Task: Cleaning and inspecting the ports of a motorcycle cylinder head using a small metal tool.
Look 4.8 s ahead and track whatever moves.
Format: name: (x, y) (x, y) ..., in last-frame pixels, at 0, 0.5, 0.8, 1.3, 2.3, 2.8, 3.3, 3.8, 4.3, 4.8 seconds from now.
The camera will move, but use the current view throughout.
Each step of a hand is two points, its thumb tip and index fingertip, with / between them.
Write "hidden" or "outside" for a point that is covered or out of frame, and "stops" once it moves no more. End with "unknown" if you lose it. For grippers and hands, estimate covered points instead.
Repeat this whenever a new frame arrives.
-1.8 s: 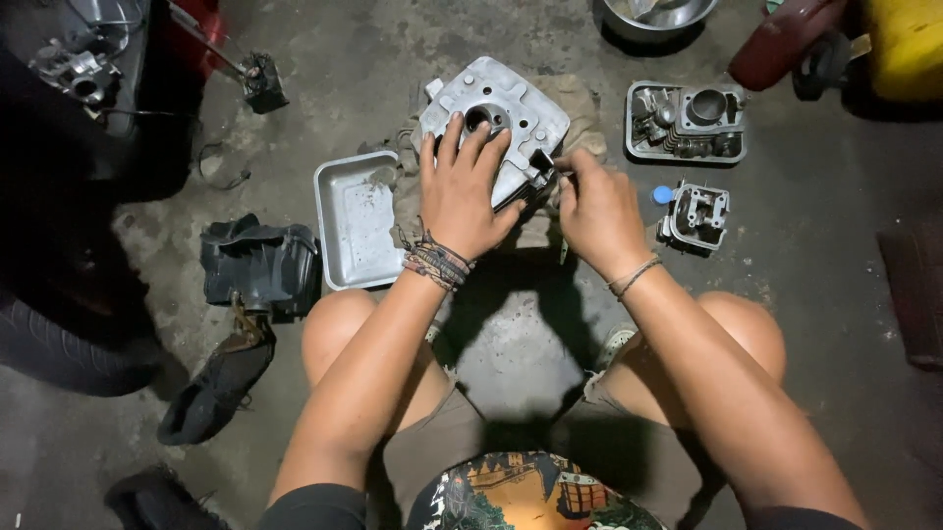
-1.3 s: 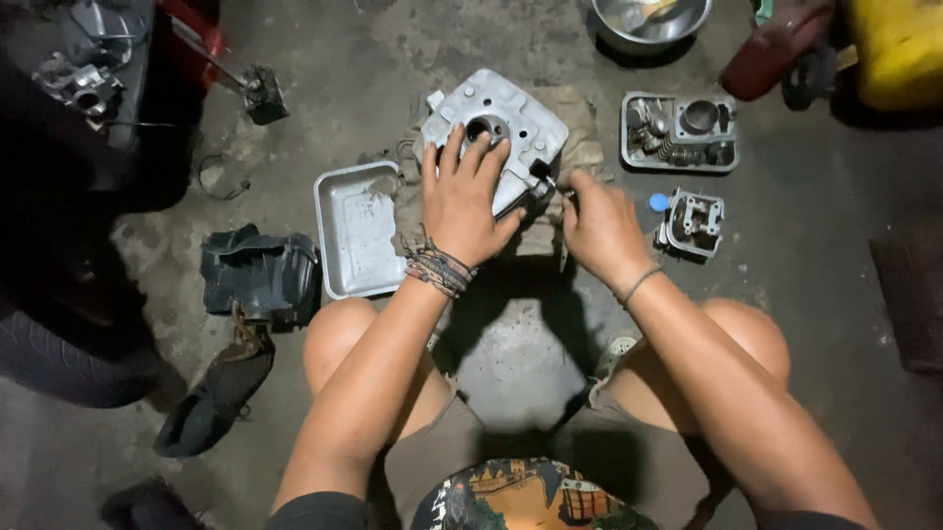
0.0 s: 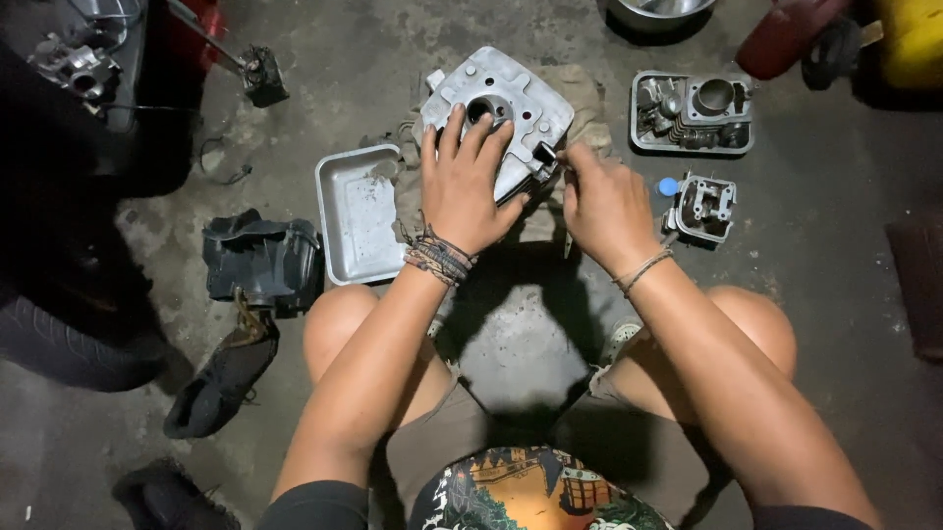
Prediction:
small metal scissors-like tool: (564, 166) (574, 178) (569, 170) (570, 171) (571, 165) (567, 168) (569, 168) (580, 177) (570, 170) (564, 167)
right hand: (572, 189)/(563, 166) (587, 190)/(574, 170) (582, 183)/(571, 164) (582, 182)/(571, 167) (581, 180)/(569, 162) (577, 185)/(569, 168) (577, 185)/(571, 167) (597, 173)/(589, 154) (571, 171)/(577, 175) (565, 172)/(571, 186)

